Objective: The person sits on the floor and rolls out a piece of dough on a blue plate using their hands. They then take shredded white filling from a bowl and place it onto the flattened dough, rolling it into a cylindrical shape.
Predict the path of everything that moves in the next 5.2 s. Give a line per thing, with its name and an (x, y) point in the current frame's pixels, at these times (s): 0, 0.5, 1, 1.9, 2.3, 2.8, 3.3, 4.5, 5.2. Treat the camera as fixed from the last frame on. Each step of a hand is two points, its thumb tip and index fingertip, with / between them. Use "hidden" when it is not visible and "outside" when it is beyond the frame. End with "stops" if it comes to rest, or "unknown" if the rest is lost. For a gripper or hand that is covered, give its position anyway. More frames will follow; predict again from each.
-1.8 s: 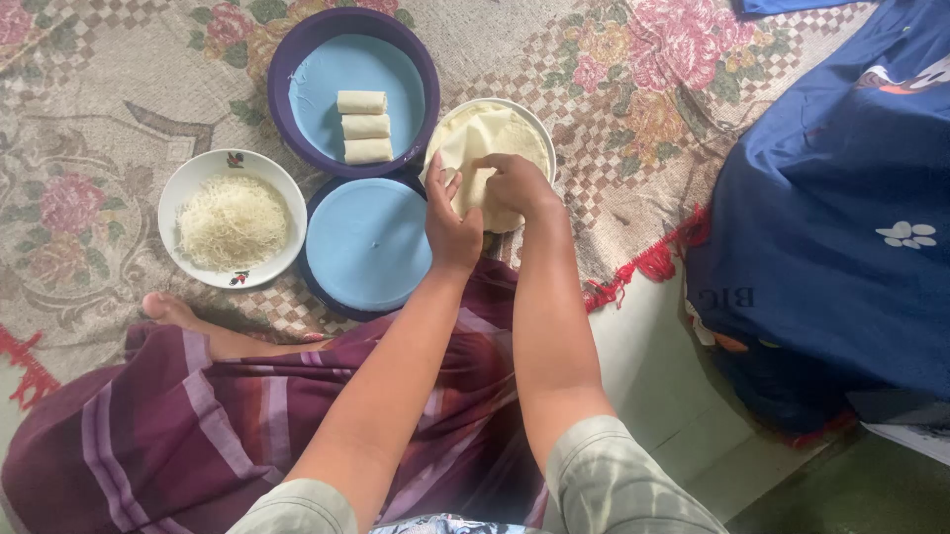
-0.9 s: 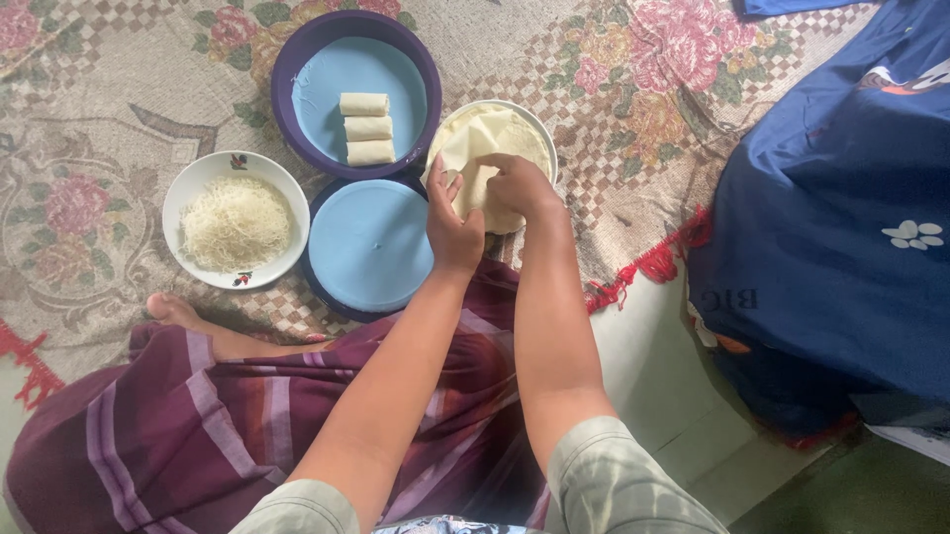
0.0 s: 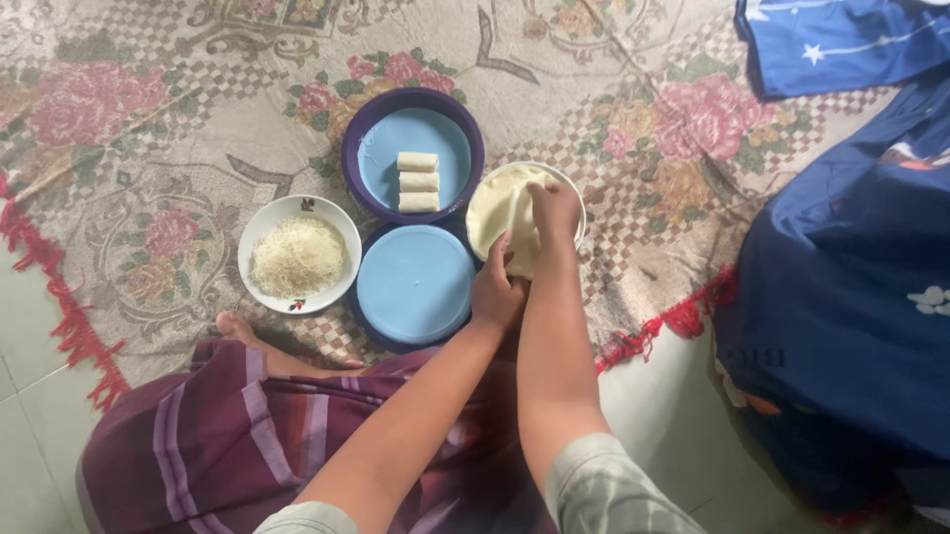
left hand: (518, 278)/(509, 230) (518, 284)/(503, 239) (519, 289)/(497, 252) (520, 287)/(509, 239) (525, 288)/(518, 238) (506, 276)/(480, 239) (511, 273)/(487, 243) (516, 271)/(514, 236) (518, 267)/(507, 231)
right hand: (526, 189)/(532, 201) (547, 197)/(557, 198) (554, 201)/(561, 201) (555, 199)/(561, 198) (556, 201)/(563, 201) (562, 205)/(566, 204) (564, 220)/(572, 202) (547, 233)/(541, 229) (547, 237)/(545, 232)

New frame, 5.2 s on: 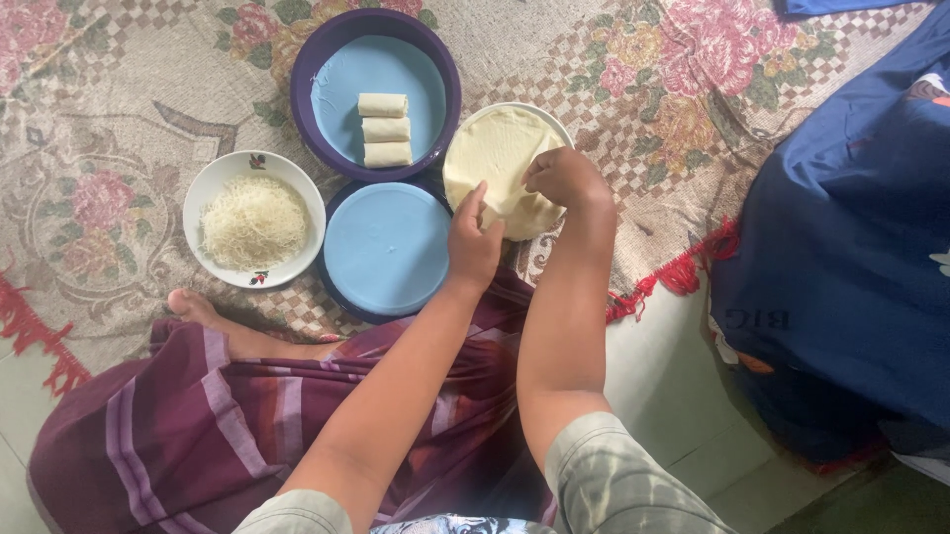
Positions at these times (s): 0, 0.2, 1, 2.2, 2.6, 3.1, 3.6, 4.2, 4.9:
left hand: (497, 224)/(484, 182) (494, 212)/(471, 177) (507, 215)/(483, 168) (484, 176)/(458, 145) (489, 185)/(467, 149) (498, 192)/(474, 150) (500, 194)/(479, 148) (503, 197)/(488, 150) (501, 199)/(493, 151)

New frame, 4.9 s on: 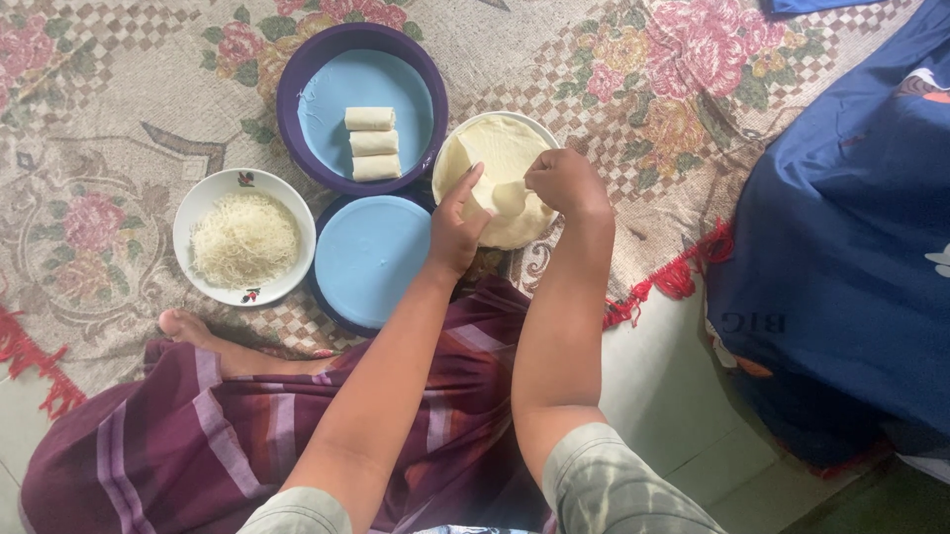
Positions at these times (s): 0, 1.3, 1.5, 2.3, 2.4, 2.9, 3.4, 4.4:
left hand: (491, 212)/(482, 164) (467, 163)/(459, 138) (465, 173)/(468, 144) (473, 183)/(483, 133) (474, 183)/(484, 134) (468, 181)/(483, 131) (475, 180)/(487, 137) (481, 182)/(504, 151)
right hand: (525, 185)/(525, 183) (528, 187)/(526, 185) (527, 188)/(526, 184) (525, 190)/(526, 187) (525, 189)/(526, 186) (524, 189)/(526, 186) (527, 188)/(525, 184) (531, 173)/(527, 87)

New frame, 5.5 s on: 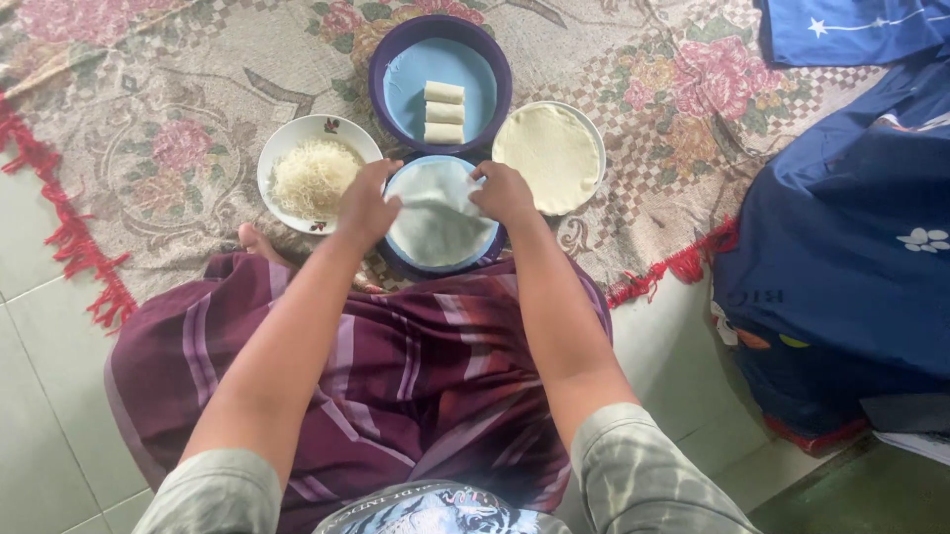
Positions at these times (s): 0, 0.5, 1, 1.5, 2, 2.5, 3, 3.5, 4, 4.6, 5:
left hand: (397, 198)/(398, 164) (399, 220)/(374, 201) (385, 220)/(371, 197) (419, 235)/(415, 204) (432, 226)/(412, 183) (431, 254)/(421, 200) (412, 270)/(412, 222) (408, 273)/(404, 228) (404, 272)/(402, 224) (415, 259)/(406, 211) (421, 256)/(410, 211)
right hand: (472, 196)/(472, 179) (487, 186)/(478, 170) (485, 189)/(476, 164) (465, 206)/(452, 187) (449, 222)/(424, 183) (457, 228)/(445, 195) (460, 252)/(447, 231) (461, 240)/(451, 219) (460, 235)/(449, 214) (443, 241)/(428, 199) (435, 243)/(423, 196)

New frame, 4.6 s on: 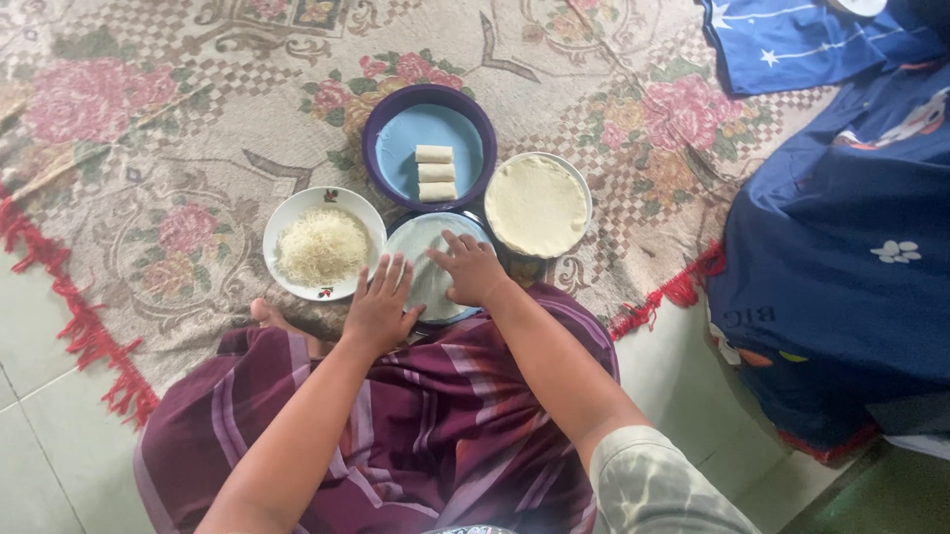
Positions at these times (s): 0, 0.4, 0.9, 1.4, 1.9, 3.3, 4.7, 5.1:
left hand: (423, 310)/(410, 265) (428, 307)/(414, 264) (426, 304)/(411, 263) (426, 303)/(411, 262) (428, 306)/(413, 263) (427, 307)/(413, 267) (428, 287)/(412, 247) (420, 282)/(409, 253)
right hand: (448, 291)/(430, 252) (441, 293)/(425, 250) (440, 292)/(426, 250) (443, 284)/(430, 243) (446, 284)/(431, 249) (446, 277)/(438, 249) stops

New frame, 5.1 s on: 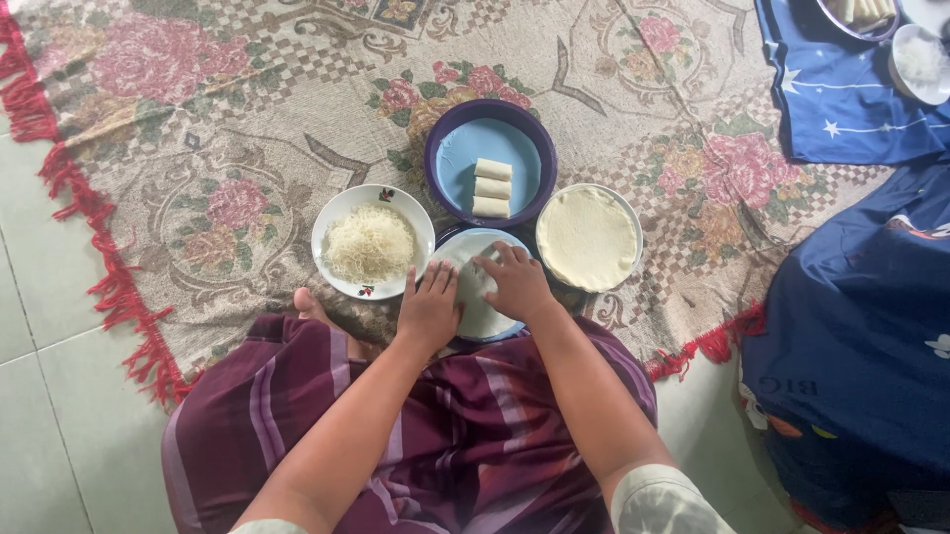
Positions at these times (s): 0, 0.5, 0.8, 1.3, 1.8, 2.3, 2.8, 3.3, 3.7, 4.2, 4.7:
left hand: (464, 302)/(457, 270) (473, 310)/(469, 293) (466, 335)/(463, 312) (465, 344)/(463, 316) (468, 341)/(464, 311) (473, 334)/(462, 298) (481, 313)/(470, 269) (475, 291)/(470, 255) (470, 287)/(467, 256) (467, 322)/(465, 293) (464, 333)/(460, 307)
right hand: (484, 296)/(477, 262) (495, 304)/(492, 271) (500, 320)/(495, 284) (498, 340)/(490, 304) (496, 326)/(483, 293) (494, 317)/(485, 287) (482, 302)/(482, 267) (487, 290)/(481, 256) (490, 297)/(487, 257) (502, 328)/(495, 289) (500, 333)/(492, 298)

